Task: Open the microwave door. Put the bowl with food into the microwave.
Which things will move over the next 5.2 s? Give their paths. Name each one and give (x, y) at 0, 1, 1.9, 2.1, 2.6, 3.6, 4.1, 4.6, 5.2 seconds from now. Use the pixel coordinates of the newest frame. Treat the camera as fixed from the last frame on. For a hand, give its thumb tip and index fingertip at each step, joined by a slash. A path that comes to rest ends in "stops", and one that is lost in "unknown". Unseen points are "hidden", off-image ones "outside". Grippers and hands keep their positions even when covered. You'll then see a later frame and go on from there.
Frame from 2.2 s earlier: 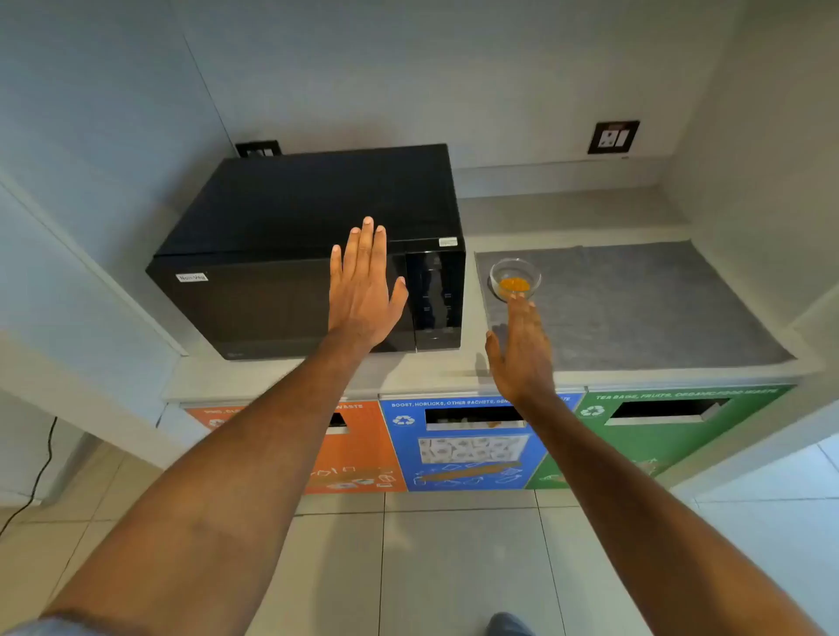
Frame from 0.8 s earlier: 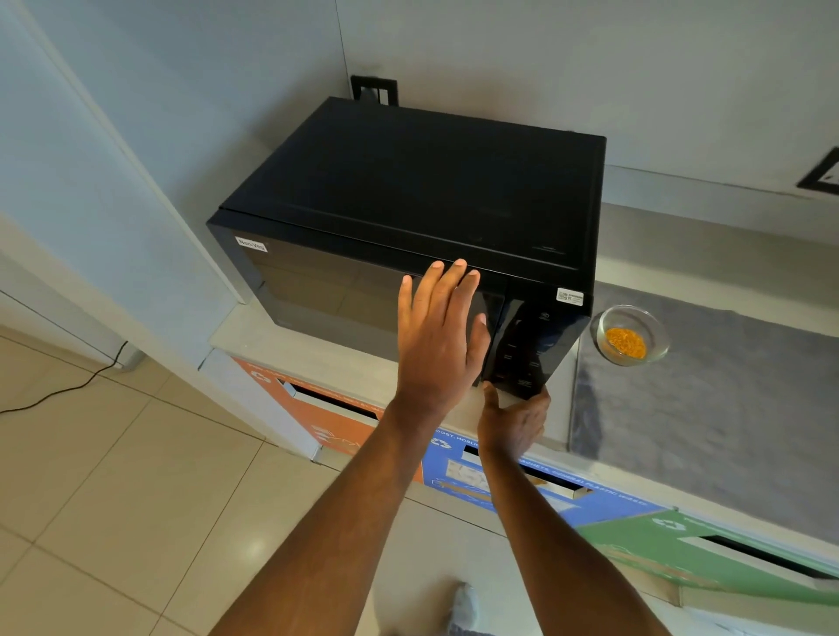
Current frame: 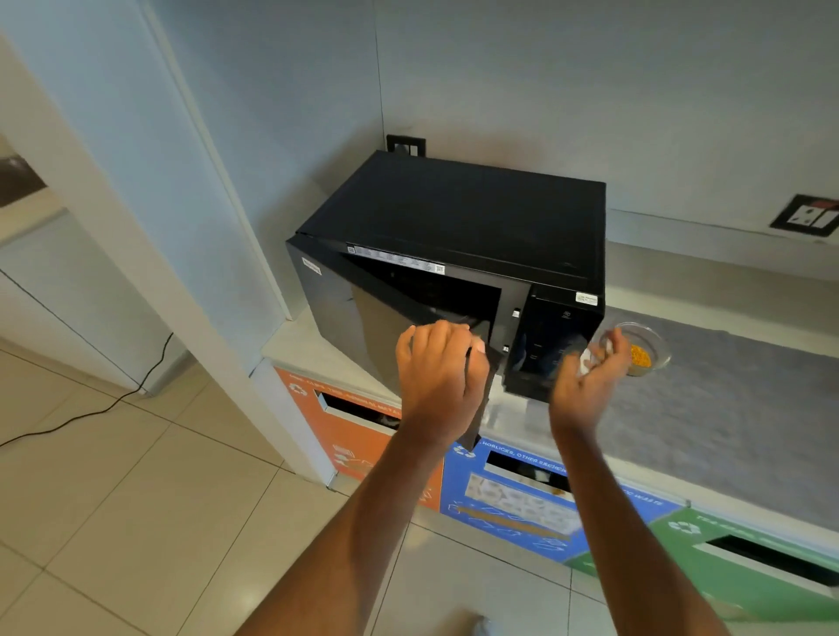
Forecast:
black microwave door: (383, 336) (289, 344) (258, 365) stops
small glass bowl with orange food: (637, 350) (637, 350) (637, 350) (637, 350) (642, 344) (641, 379) (576, 437) (459, 406) (421, 312)
left hand: (468, 343)/(469, 348) (294, 394)/(254, 365) (542, 414)/(528, 393) (616, 396)/(600, 387) (639, 343)/(617, 343) (625, 373)/(626, 359) (545, 430)/(544, 421) (435, 401)/(434, 393) (401, 309)/(401, 304)
right hand: (572, 354)/(614, 330) (540, 346)/(580, 300) (604, 418)/(634, 389) (640, 418)/(659, 404) (661, 366)/(671, 360) (658, 390)/(660, 387) (599, 452)/(590, 452) (482, 415)/(487, 411) (443, 314)/(445, 310)

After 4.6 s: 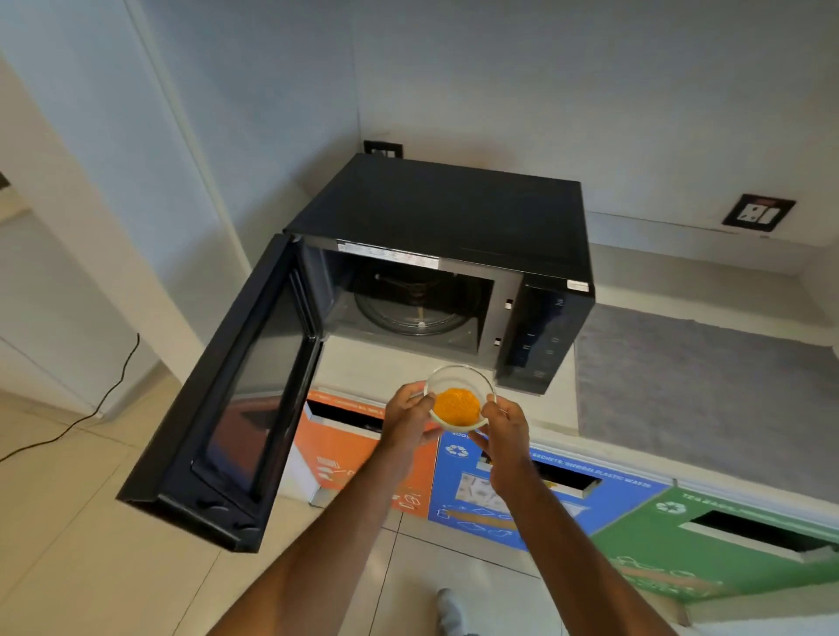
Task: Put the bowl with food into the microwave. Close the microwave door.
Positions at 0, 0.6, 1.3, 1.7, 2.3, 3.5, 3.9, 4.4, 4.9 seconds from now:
black microwave door: (246, 387) (246, 387) (246, 387) (246, 387) (246, 387) (248, 371) (282, 368) (368, 343) (385, 315)
small glass bowl with orange food: (459, 400) (413, 309) (415, 289) (415, 289) (416, 285) (416, 285) (416, 285) (416, 285) hidden
left hand: (434, 397)/(432, 389) (392, 307)/(392, 302) (397, 285)/(400, 280) (398, 287)/(401, 279) (389, 311)/(375, 304) (328, 363)/(271, 311) (373, 347)/(323, 311) (483, 333)/(460, 294) (507, 320)/(511, 266)
right hand: (483, 407)/(486, 404) (436, 310)/(437, 306) (432, 292)/(432, 284) (432, 289)/(433, 285) (433, 312)/(441, 309) (517, 301)/(546, 272) (531, 314)/(562, 282) (541, 305)/(563, 279) (523, 314)/(560, 280)

